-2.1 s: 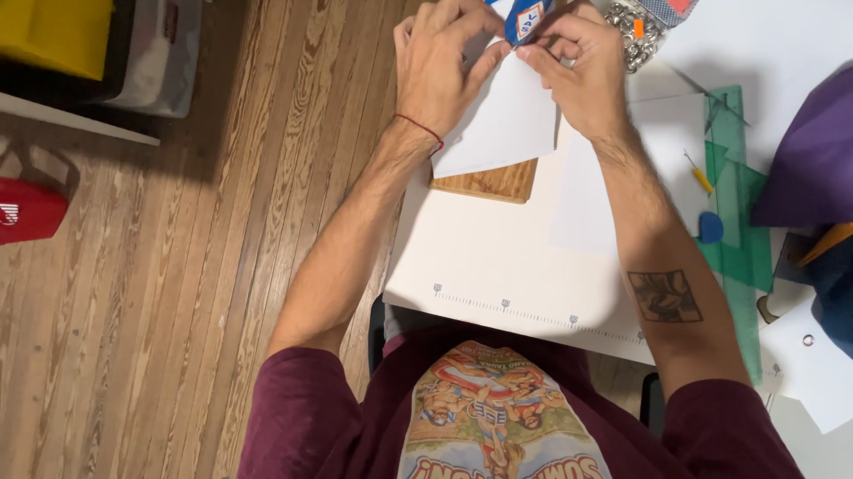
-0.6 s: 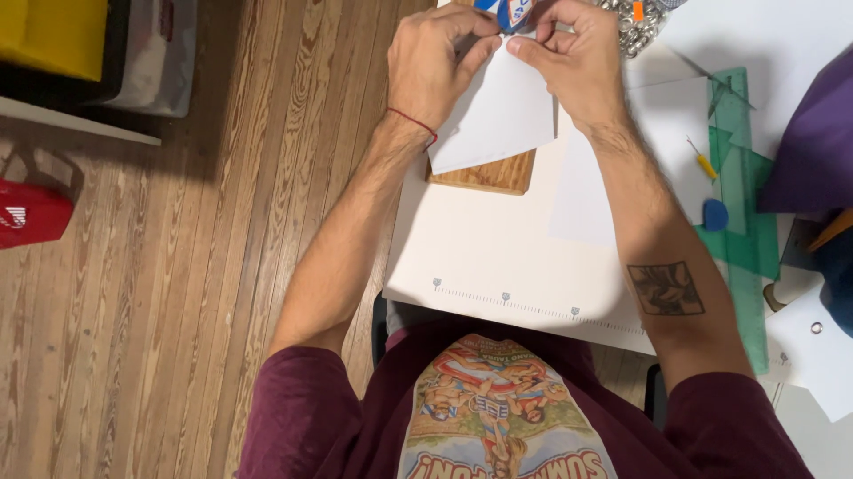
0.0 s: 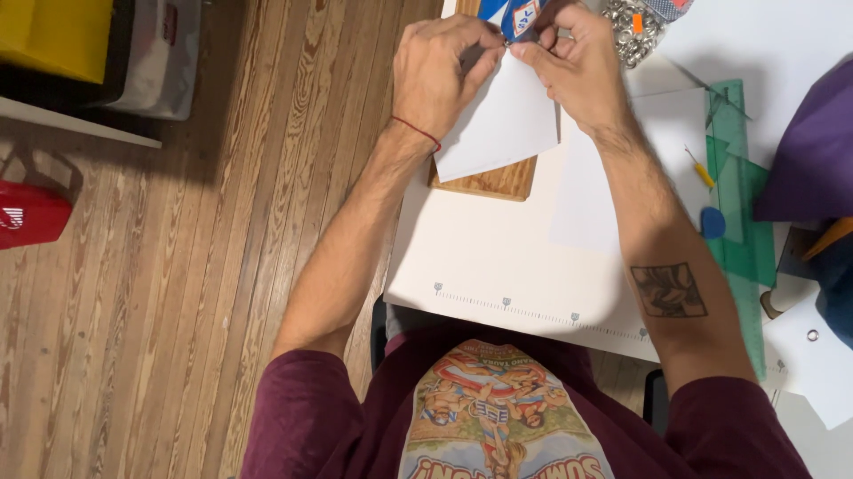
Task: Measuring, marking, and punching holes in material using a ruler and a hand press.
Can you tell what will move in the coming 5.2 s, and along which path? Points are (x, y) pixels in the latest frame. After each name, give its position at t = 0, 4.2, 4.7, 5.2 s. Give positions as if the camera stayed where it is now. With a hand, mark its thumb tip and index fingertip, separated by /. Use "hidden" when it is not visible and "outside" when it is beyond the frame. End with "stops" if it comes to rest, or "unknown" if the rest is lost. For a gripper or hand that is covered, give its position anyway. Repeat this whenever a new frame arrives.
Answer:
white sheet with two metal eyelets: (501, 117) (485, 93) (485, 93) (498, 100)
metal lever of the blue hand press: hidden (653, 59) (612, 26) outside
left hand: (498, 48)/(494, 53) outside outside (454, 49)/(434, 13)
right hand: (513, 47)/(533, 39) (751, 179)/(703, 179) (766, 295)/(683, 215) outside

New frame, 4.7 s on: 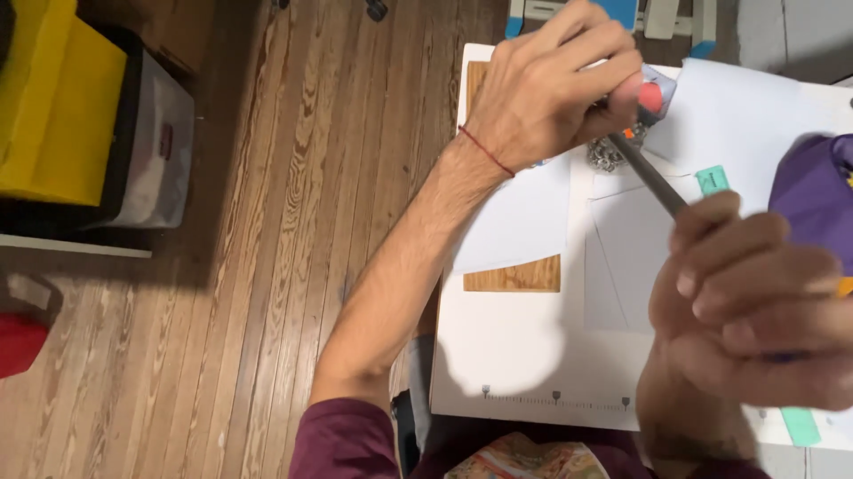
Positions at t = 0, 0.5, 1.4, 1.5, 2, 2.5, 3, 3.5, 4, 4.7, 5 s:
white sheet with two metal eyelets: (517, 216) (511, 204) (620, 403) (589, 371) (558, 362) (545, 361) (685, 449) outside outside stops
yellow seam ripper: (709, 253) (709, 253) (709, 253) (709, 253) (709, 253) (709, 253) (709, 253) (709, 253) (709, 253) (709, 253) (704, 235)
metal lever of the blue hand press: (656, 184) (604, 21) hidden hidden hidden hidden hidden (535, 54) (535, 54) hidden hidden
left hand: (632, 66)/(615, 86) (469, 166)/(445, 136) (582, 476)/(587, 433) (568, 470)/(569, 438) (546, 467)/(546, 417) (528, 451)/(524, 425) outside (829, 395)/(829, 398) (767, 456)/(740, 436) (631, 316)/(624, 294) (607, 209)/(604, 191)
right hand: (848, 406)/(744, 329) outside (703, 460)/(653, 410) (652, 443)/(621, 416) (580, 463)/(579, 413) (610, 413)/(620, 389) (715, 452)/(713, 408) outside outside (683, 236)/(700, 223) (692, 227)/(696, 229)

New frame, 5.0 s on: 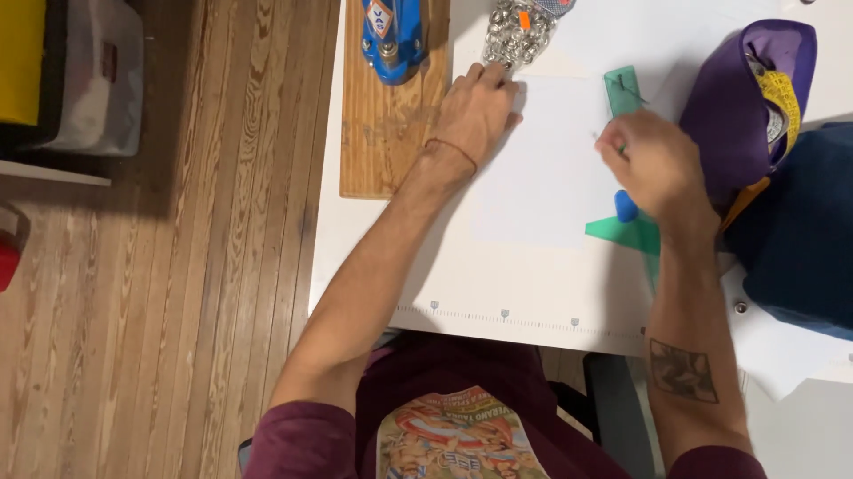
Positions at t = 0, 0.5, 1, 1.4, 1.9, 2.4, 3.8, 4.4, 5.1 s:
plain white sheet: (546, 160) (529, 193) (454, 280) (452, 267) (456, 273) (407, 272) (408, 262) stops
long green ruler: (645, 226) (645, 226) (645, 226) (645, 226) (652, 219) (621, 253) (578, 310) (570, 309) (559, 313)
blue tailor's chalk: (625, 205) (625, 205) (625, 205) (624, 186) (668, 193) (630, 270) (588, 349) (560, 307) (448, 278)
yellow seam ripper: (610, 144) (580, 50) (573, 83) (573, 83) (573, 83) hidden hidden hidden hidden
left hand: (516, 117)/(512, 96) (477, 181)/(487, 166) (414, 312)/(388, 281) (410, 296)/(389, 277) (449, 339)/(431, 300) (407, 341)/(389, 293) (463, 348)/(456, 316) (455, 338)/(456, 312) (437, 337)/(448, 312)
right hand: (603, 138)/(610, 141) (579, 42)/(582, 45) (611, 169)/(631, 164) (636, 191)/(648, 201) (622, 199)/(672, 187) (611, 241)/(611, 245) (544, 318)/(575, 333) (563, 311)/(555, 305) (448, 278)/(454, 278)

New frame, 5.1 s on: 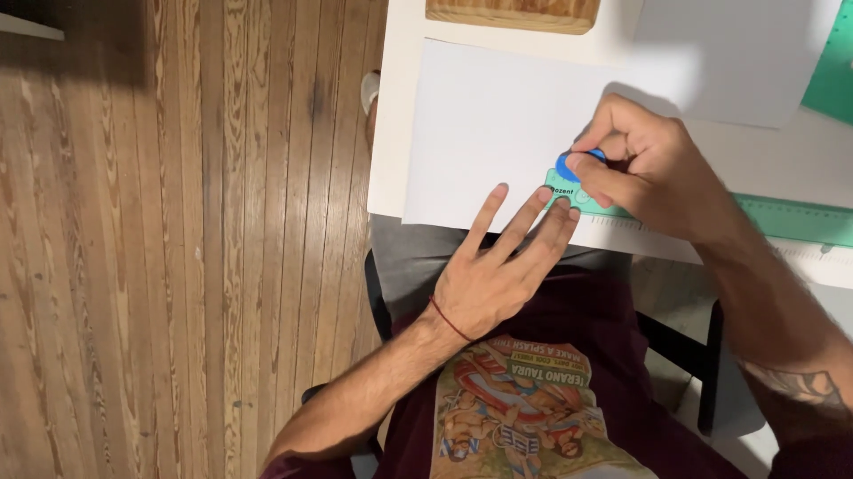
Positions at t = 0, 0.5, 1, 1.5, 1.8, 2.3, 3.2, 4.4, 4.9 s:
plain white sheet: (507, 136) (507, 136) (507, 136) (501, 149) (469, 182) (631, 127) (597, 129) (588, 121) (588, 121)
long green ruler: (766, 217) (766, 217) (766, 217) (772, 234) (699, 226) (762, 234) (751, 237) (705, 240) (698, 232)
blue tailor's chalk: (578, 162) (580, 163) (589, 154) (629, 259) (577, 283) (640, 276) (725, 245) (760, 289) (768, 285)
left hand: (552, 247)/(574, 213) (551, 249)/(575, 212) (548, 252)/(576, 214) (521, 265)/(510, 197) (460, 249)/(456, 236) (623, 151)/(604, 145) (533, 268)/(536, 200) (552, 278)/(556, 235) (549, 273)/(552, 233)
right hand: (572, 164)/(584, 163) (573, 160)/(586, 159) (587, 150)/(602, 146) (625, 269)/(632, 256) (579, 293)/(586, 279) (634, 277)/(644, 266) (629, 251)/(708, 241) (658, 252)/(748, 239) (665, 250)/(756, 268)

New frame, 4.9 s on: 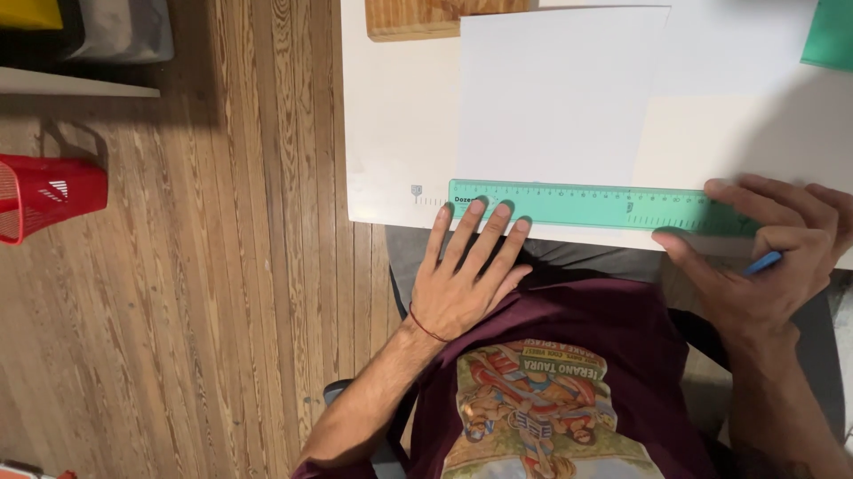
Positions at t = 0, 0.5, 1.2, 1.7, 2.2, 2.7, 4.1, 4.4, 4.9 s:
blue tailor's chalk: (762, 263) (765, 259) (758, 258) (760, 259) (760, 261) (762, 259) (765, 257) (803, 272) (596, 175)
left hand: (537, 264)/(525, 223) (535, 259)/(525, 221) (531, 258)/(522, 219) (529, 256)/(522, 219) (527, 256)/(522, 221) (527, 253)/(524, 220) (560, 291)/(564, 226) (556, 289)/(566, 223) (544, 239)/(564, 214)
right hand: (649, 232)/(746, 246) (648, 226)/(739, 212) (644, 227)/(725, 201) (643, 226)/(743, 231) (644, 228)/(738, 216) (649, 229)/(737, 216) (652, 225)/(748, 243) (776, 282)/(791, 260) (592, 177)/(584, 171)

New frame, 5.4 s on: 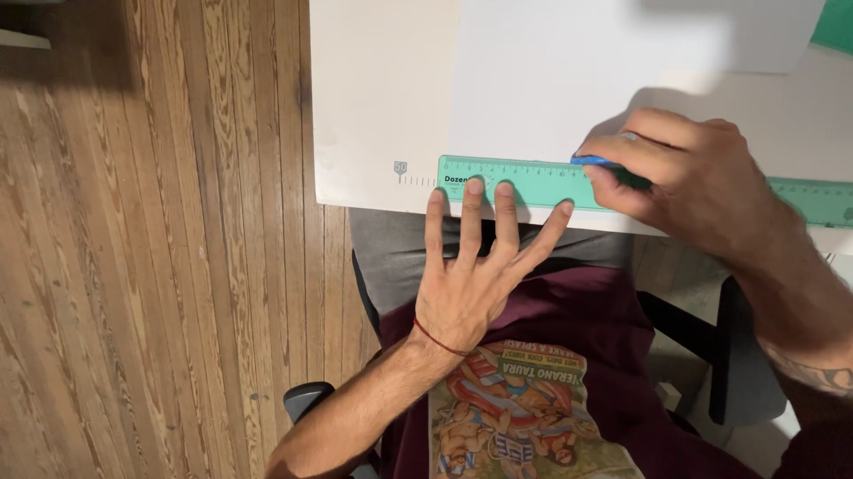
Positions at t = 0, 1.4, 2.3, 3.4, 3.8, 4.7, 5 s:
blue tailor's chalk: (594, 161) (598, 160) (614, 142) (532, 144) (521, 145) (526, 152) (652, 105)
right hand: (598, 161)/(599, 160) (599, 156)/(592, 156) (604, 142)/(597, 139) (520, 140)/(525, 143) (508, 144)/(513, 144) (510, 156)/(517, 152) (634, 120)/(623, 106)

